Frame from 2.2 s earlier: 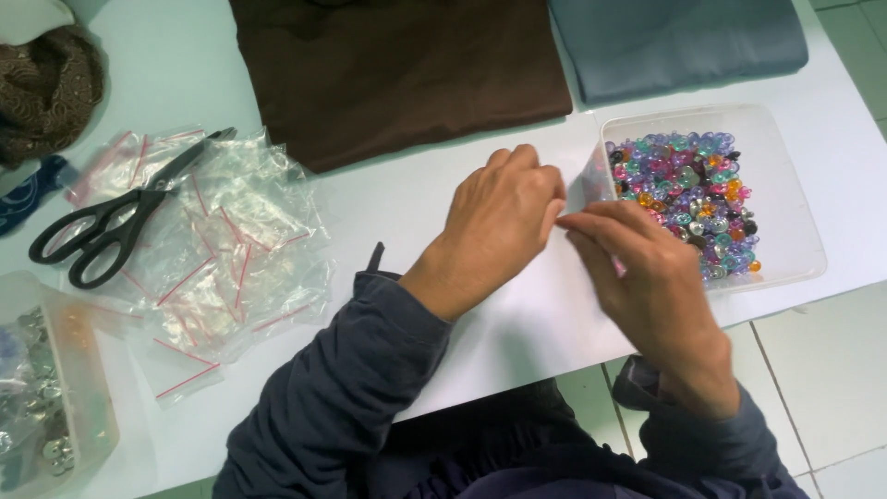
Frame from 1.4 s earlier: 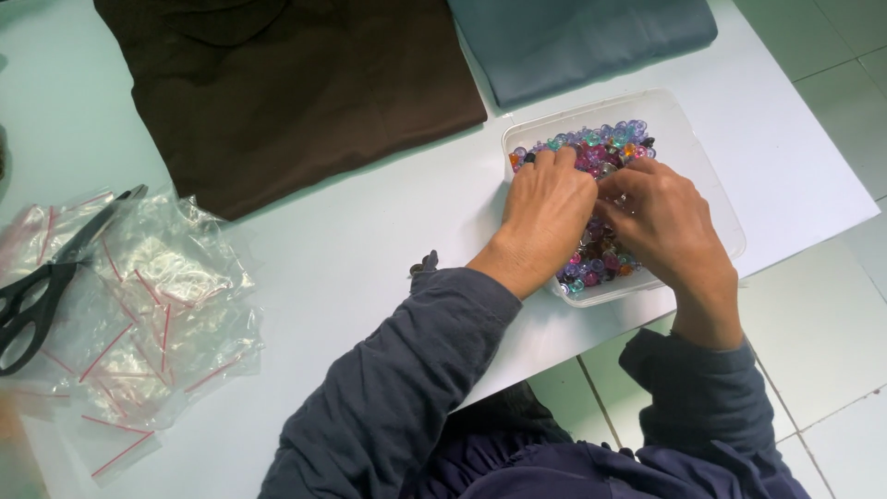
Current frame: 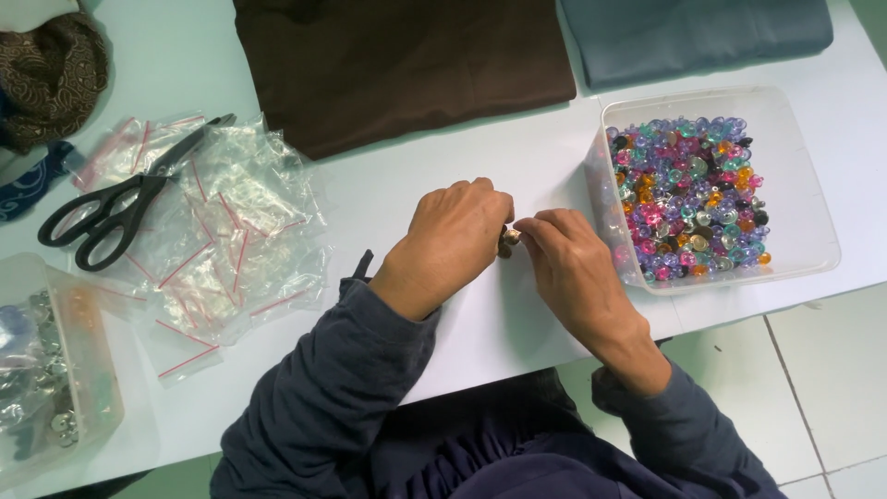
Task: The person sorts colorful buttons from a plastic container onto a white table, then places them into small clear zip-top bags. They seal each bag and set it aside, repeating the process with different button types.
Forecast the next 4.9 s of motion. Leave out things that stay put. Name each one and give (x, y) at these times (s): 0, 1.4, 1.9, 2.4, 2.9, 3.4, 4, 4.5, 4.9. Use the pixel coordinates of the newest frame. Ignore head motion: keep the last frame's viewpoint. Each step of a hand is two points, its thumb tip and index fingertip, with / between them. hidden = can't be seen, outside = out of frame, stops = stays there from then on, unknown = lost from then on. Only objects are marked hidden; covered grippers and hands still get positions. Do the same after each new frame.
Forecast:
left hand: (484, 226)/(490, 227) (648, 209)/(642, 210) (478, 244)/(484, 221) (474, 260)/(479, 221) (473, 259)/(478, 221) (519, 253)/(513, 214) (679, 219)/(686, 224) (665, 228)/(671, 227) (645, 192)/(655, 201)
right hand: (525, 233)/(520, 231) (660, 226)/(678, 207) (524, 260)/(513, 253) (500, 264)/(513, 229) (501, 259)/(510, 227) (547, 299)/(542, 286) (714, 241)/(714, 232) (709, 235)/(709, 235) (686, 212)/(686, 199)

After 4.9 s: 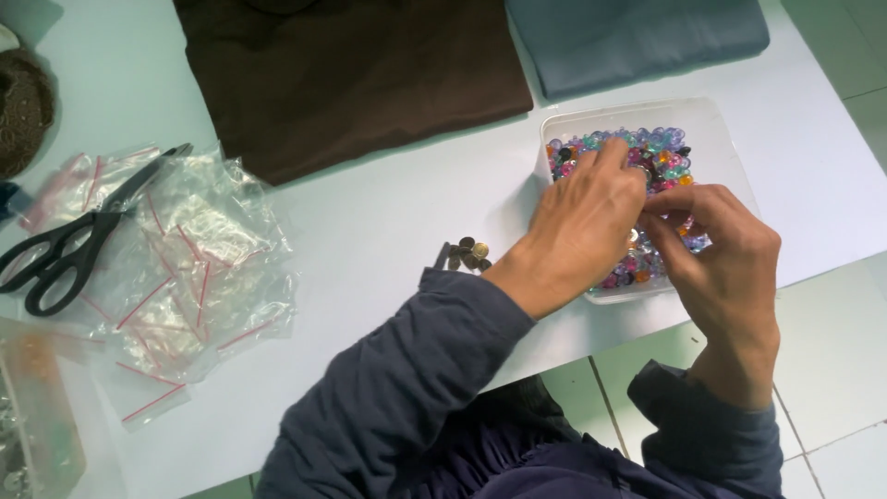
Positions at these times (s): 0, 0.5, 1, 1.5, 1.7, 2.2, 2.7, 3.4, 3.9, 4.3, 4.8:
left hand: (609, 201)/(619, 209) (442, 297)/(438, 288) (497, 255)/(498, 240) (616, 175)/(618, 156) (607, 187)/(610, 189) (603, 198)/(607, 196) (634, 187)/(631, 190) (448, 255)/(444, 254) (446, 247)/(446, 236) (567, 179)/(572, 175) (569, 180)/(562, 181)
right hand: (649, 219)/(648, 206) (467, 294)/(461, 290) (532, 287)/(520, 276) (683, 190)/(647, 143) (682, 174)/(646, 173) (661, 193)/(655, 182) (657, 185)/(649, 178) (472, 253)/(458, 245) (468, 268)/(454, 260) (608, 180)/(602, 167) (596, 202)/(589, 193)

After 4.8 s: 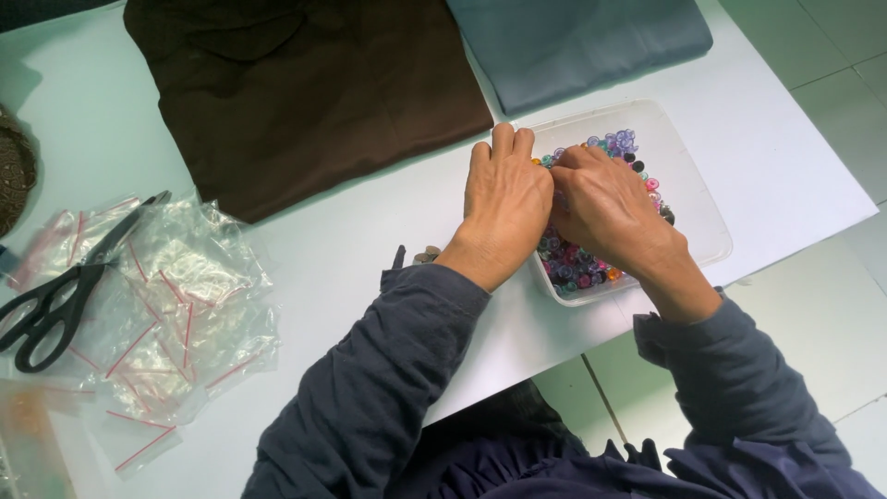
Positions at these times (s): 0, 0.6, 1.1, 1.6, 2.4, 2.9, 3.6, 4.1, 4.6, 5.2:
small clear zip bag with red seal: (141, 450) (141, 450) (141, 450) (141, 450) (141, 450) (141, 450) (141, 450) (141, 450) (168, 430) (198, 405)
left hand: (532, 188)/(526, 189) (499, 195)/(493, 201) (410, 289)/(407, 283) (411, 300)/(406, 278) (425, 306)/(411, 277) (423, 302)/(409, 274) (435, 306)/(414, 257) (422, 314)/(394, 278) (205, 342)/(197, 312) (130, 476)/(134, 456)
right hand: (562, 206)/(554, 199) (515, 201)/(501, 189) (434, 286)/(421, 276) (446, 293)/(444, 261) (436, 303)/(430, 275) (435, 302)/(428, 275) (463, 271)/(427, 251) (437, 291)/(407, 274) (329, 324)/(280, 324) (230, 395)/(227, 391)

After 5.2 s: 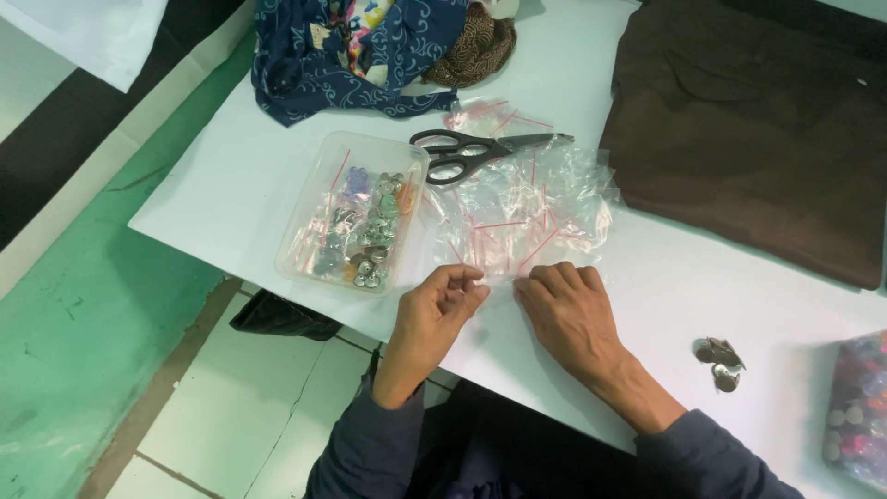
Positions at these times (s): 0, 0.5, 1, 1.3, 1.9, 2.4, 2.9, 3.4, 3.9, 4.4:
small clear zip bag with red seal: (499, 281) (513, 298) (744, 274) (767, 267) (755, 282) (746, 288) (740, 294) (759, 288) stops
left hand: (483, 292)/(478, 281) (524, 275)/(541, 281) (757, 282)/(748, 277) (760, 262)/(764, 266) (791, 296)/(803, 241) (768, 315)/(784, 257) (763, 323)/(779, 264) (778, 307)/(810, 253) (779, 307)/(798, 247) (785, 304)/(799, 254)
right hand: (527, 294)/(524, 290) (544, 346)/(546, 339) (811, 296)/(813, 280) (816, 280)/(811, 269) (760, 297)/(761, 295) (758, 292)/(763, 282) (754, 290)/(769, 277) (769, 291)/(776, 284) (765, 290)/(770, 285) (781, 289)/(777, 283)

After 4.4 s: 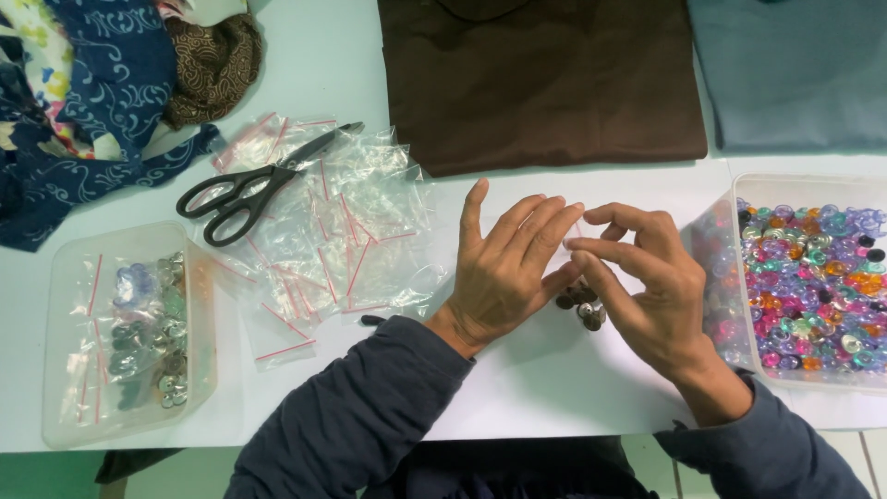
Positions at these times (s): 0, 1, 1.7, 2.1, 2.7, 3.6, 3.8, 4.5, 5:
small clear zip bag with red seal: (570, 243) (551, 241) (526, 192) (550, 242) (538, 212) (548, 233) (513, 189) (551, 244) (516, 204)
left hand: (593, 260)/(582, 205) (581, 265)/(564, 209) (546, 215)/(521, 162) (574, 260)/(565, 206) (560, 234)/(539, 177) (577, 249)/(560, 201) (532, 206)/(508, 159) (579, 264)/(566, 215) (543, 216)/(520, 168)
right hand: (581, 249)/(574, 244) (599, 268)/(592, 272) (586, 282)/(576, 268) (589, 286)/(587, 279) (587, 269)/(580, 249) (615, 228)/(611, 221) (561, 284)/(562, 267) (603, 235)/(596, 218) (615, 296)/(595, 288)

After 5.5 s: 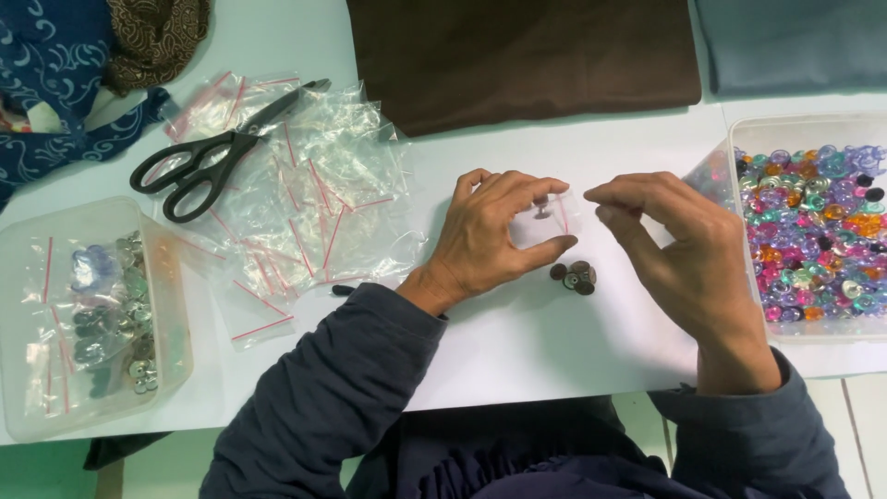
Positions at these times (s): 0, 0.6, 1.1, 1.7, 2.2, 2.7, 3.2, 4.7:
small clear zip bag with red seal: (546, 222) (499, 163) (541, 211) (529, 193) (516, 180) (543, 212) (521, 181) (518, 179)
left hand: (572, 246)/(563, 191) (534, 178)/(505, 121) (573, 238)/(561, 177) (563, 216)/(544, 158) (550, 201)/(526, 140) (570, 241)/(562, 177) (553, 204)/(535, 143) (554, 197)/(531, 135)
right hand: (603, 209)/(593, 196) (560, 256)/(571, 249) (602, 208)/(610, 197) (585, 234)/(604, 226) (597, 219)/(601, 204) (601, 252)/(596, 243) (599, 221)/(600, 204) (579, 185)/(568, 179)

